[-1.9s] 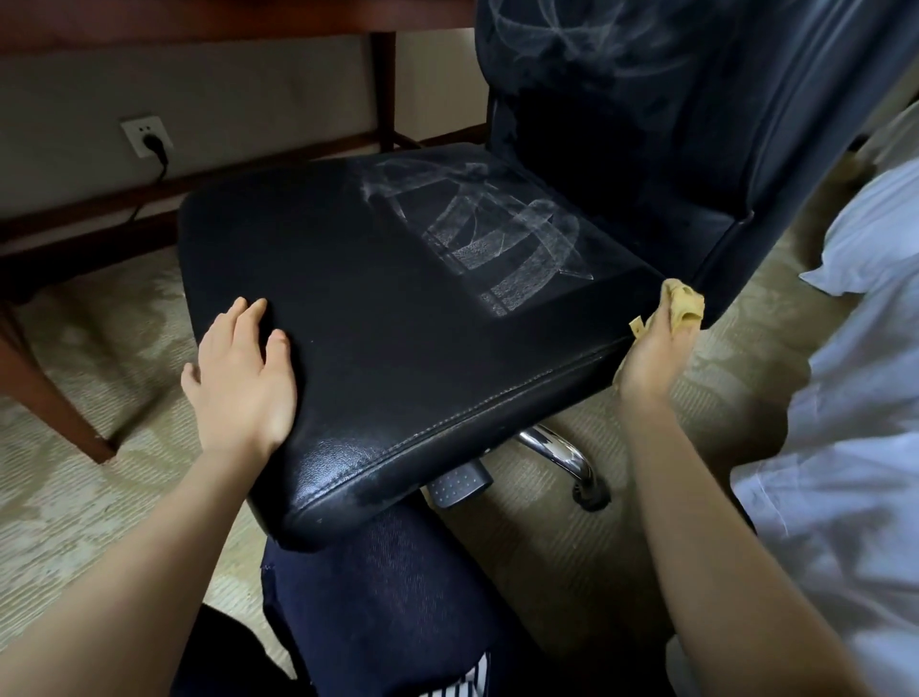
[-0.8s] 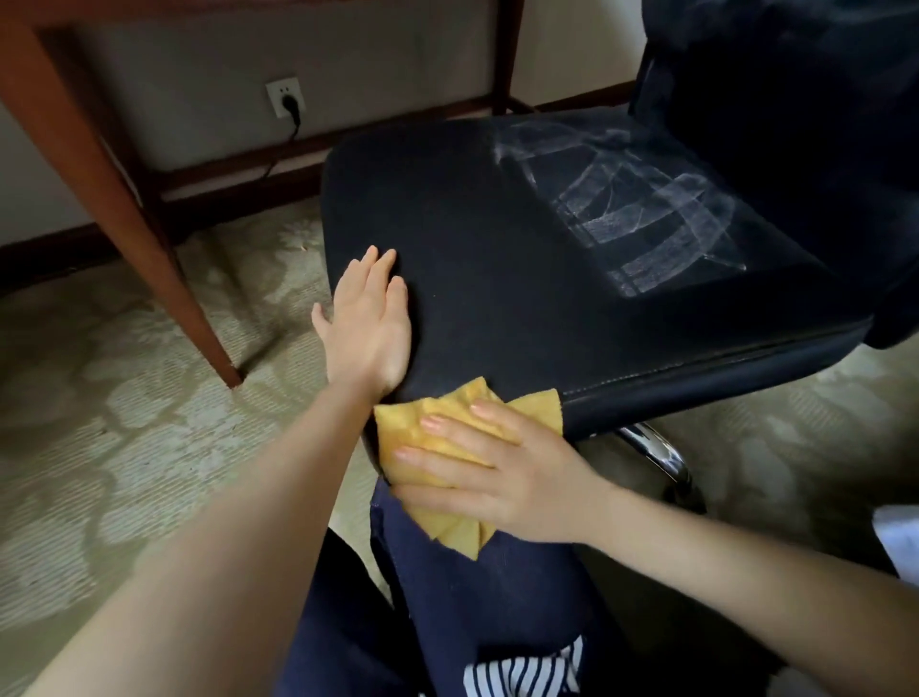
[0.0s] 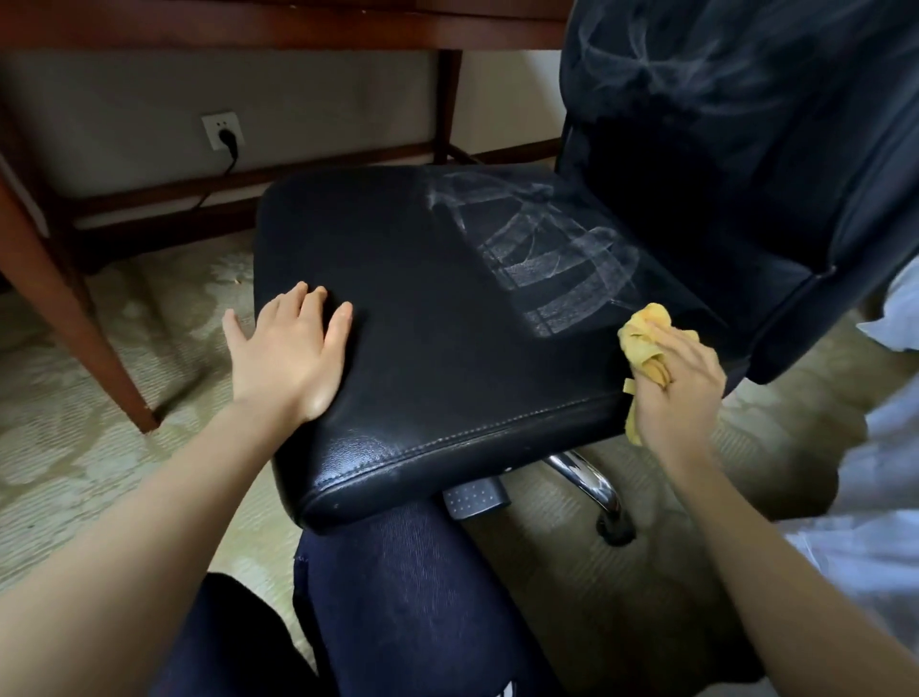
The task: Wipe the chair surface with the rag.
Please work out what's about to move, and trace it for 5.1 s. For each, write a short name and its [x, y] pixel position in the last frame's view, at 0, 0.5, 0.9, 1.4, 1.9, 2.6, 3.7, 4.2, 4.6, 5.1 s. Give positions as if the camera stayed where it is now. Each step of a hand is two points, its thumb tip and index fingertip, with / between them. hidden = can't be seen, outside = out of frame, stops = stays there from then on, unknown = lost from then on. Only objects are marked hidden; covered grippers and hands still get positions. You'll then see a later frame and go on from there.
yellow rag: [646, 356] [516, 400] [656, 364] [680, 317] [533, 300] [659, 381] [470, 252] [352, 280] [410, 334] [573, 374]
black leather swivel chair: [531, 280] [531, 280] [531, 280] [531, 280] [531, 280] [531, 280] [531, 280] [531, 280] [525, 277] [510, 270]
left hand: [339, 303]/[317, 284] [454, 318]/[435, 269] [466, 326]/[448, 282] [472, 326]/[456, 287] [468, 329]/[450, 290] [442, 322]/[431, 287] [496, 335]/[465, 280] [282, 258]/[251, 221] [296, 262]/[263, 227] [328, 274]/[290, 242]
right hand: [645, 349]/[632, 332] [494, 406]/[477, 351] [647, 362]/[643, 324] [664, 299]/[664, 303] [494, 294]/[495, 278] [649, 375]/[643, 322] [445, 241]/[452, 235] [332, 287]/[314, 286] [387, 344]/[355, 337] [553, 384]/[518, 352]

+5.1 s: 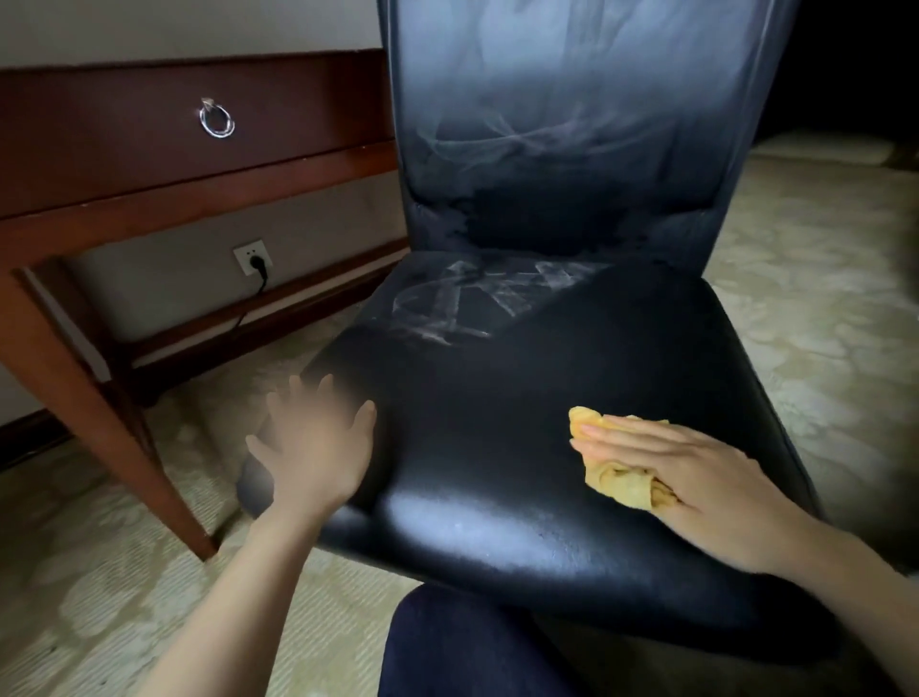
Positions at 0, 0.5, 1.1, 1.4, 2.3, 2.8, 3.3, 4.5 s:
yellow rag: [629, 466] [611, 333] [422, 375] [423, 435] [554, 355] [503, 315] [435, 430] [495, 390]
black leather swivel chair: [538, 359] [532, 363] [514, 374] [522, 372] [500, 363] [474, 367] [443, 369] [443, 369]
left hand: [363, 397]/[324, 371] [373, 448]/[340, 424] [494, 534]/[459, 520] [533, 563]/[463, 499] [617, 573]/[570, 470] [422, 478]/[330, 387] [415, 488]/[341, 397] [411, 483]/[353, 406]
right hand: [609, 478]/[565, 450] [585, 323]/[599, 339] [393, 380]/[391, 372] [403, 457]/[362, 431] [513, 341]/[519, 348] [476, 298]/[495, 322] [413, 445]/[394, 423] [478, 418]/[464, 374]

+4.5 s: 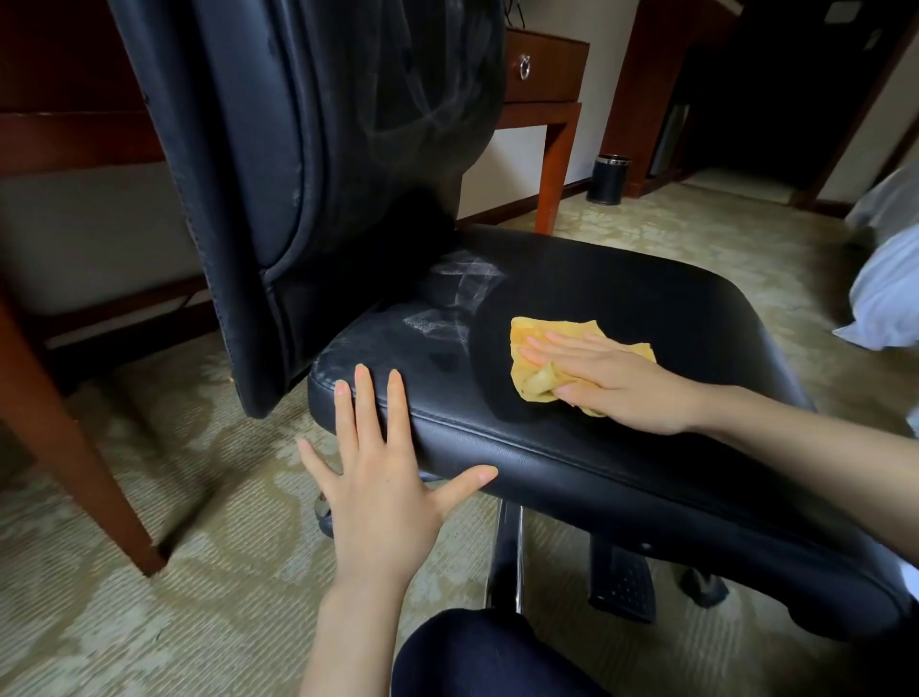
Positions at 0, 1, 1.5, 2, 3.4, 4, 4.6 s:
yellow rag: [563, 362] [429, 284] [457, 330] [510, 391] [533, 377] [510, 263] [457, 274]
black leather swivel chair: [517, 338] [517, 338] [496, 336] [516, 341] stops
left hand: [495, 458]/[400, 378] [479, 457]/[377, 357] [493, 455]/[397, 405] [464, 468]/[397, 406] [466, 452]/[359, 360] [476, 418]/[370, 388] [476, 417]/[369, 388]
right hand: [548, 391]/[523, 346] [414, 295]/[407, 295] [446, 347]/[423, 349] [513, 403]/[469, 389] [538, 401]/[496, 390] [501, 261]/[505, 258] [447, 277]/[437, 274]

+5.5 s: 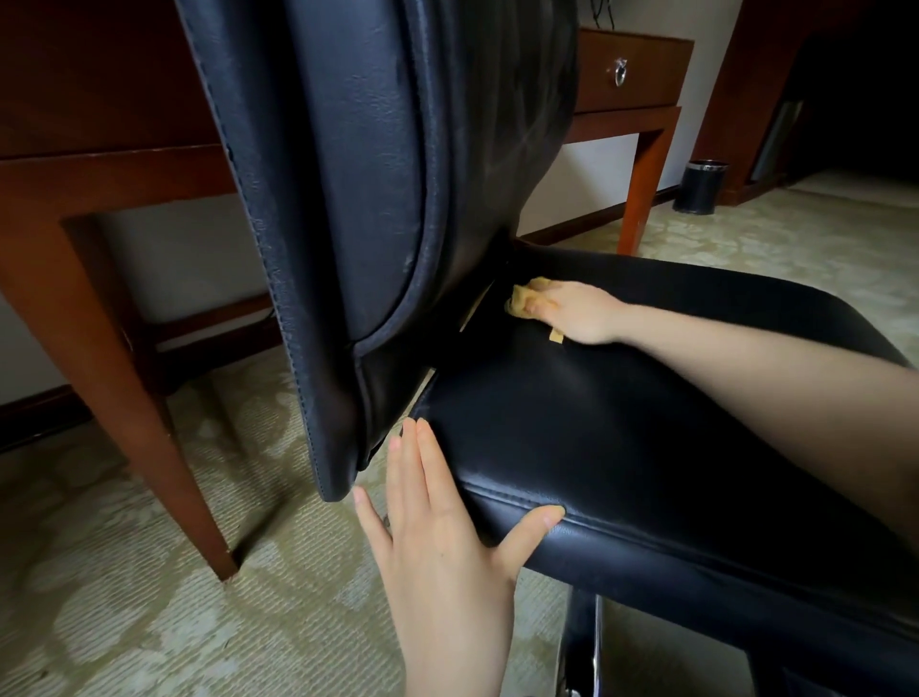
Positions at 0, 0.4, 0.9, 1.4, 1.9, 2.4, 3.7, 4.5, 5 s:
yellow rag: [537, 303] [520, 275] [487, 342] [473, 393] [497, 465] [897, 609] [486, 353] [641, 453] outside
left hand: [559, 498]/[436, 427] [549, 492]/[429, 413] [554, 507]/[399, 414] [542, 498]/[378, 455] [519, 521]/[367, 445] [593, 555]/[557, 463] [601, 547]/[526, 446] [585, 559]/[537, 458] [602, 589]/[557, 484]
right hand: [516, 297]/[518, 299] [512, 277]/[519, 274] [463, 350]/[462, 353] [452, 406]/[415, 384] [491, 509]/[420, 454] [864, 658]/[793, 548] [462, 355]/[451, 348] [612, 484]/[563, 444] outside/[909, 549]

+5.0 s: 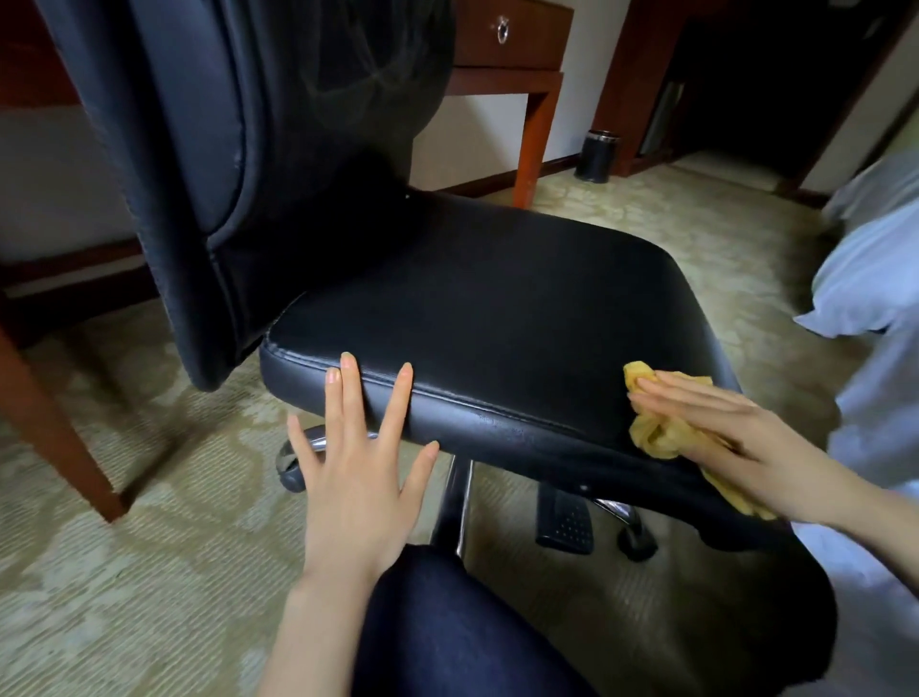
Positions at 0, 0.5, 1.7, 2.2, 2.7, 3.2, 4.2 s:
yellow rag: [678, 424] [626, 321] [387, 316] [391, 369] [518, 479] [754, 376] [570, 526]
black leather swivel chair: [467, 305] [467, 305] [475, 321] [501, 315] [500, 315] [506, 325] [506, 325]
left hand: [429, 439]/[401, 368] [441, 450]/[407, 371] [372, 409]/[335, 351] [316, 435]/[327, 379] [378, 460]/[364, 397] [407, 477]/[390, 406] [386, 473]/[389, 409]
right hand: [667, 438]/[627, 393] [605, 313]/[595, 300] [359, 317]/[340, 302] [352, 379]/[319, 342] [506, 515]/[455, 440] [759, 365]/[733, 363] [559, 552]/[535, 480]

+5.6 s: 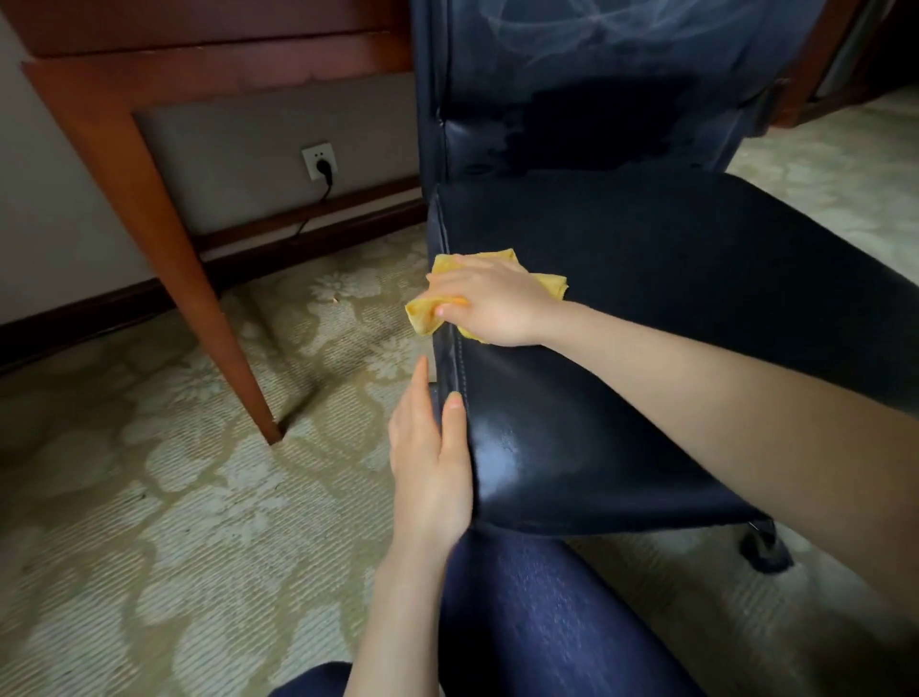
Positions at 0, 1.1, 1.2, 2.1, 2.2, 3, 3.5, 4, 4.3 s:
yellow rag: [474, 290] [430, 281] [408, 280] [580, 357] [560, 325] [426, 252] [297, 4] hidden hidden
black leather swivel chair: [625, 280] [600, 269] stops
left hand: [451, 394]/[418, 349] [456, 387]/[391, 353] [447, 391]/[384, 354] [443, 401]/[387, 350] [441, 400]/[384, 349] [397, 298]/[352, 225] outside unknown
right hand: [435, 300]/[414, 291] [403, 297]/[380, 290] [380, 302]/[368, 301] [558, 376]/[515, 360] [531, 333]/[496, 317] [401, 255]/[410, 254] outside/[263, 12] unknown

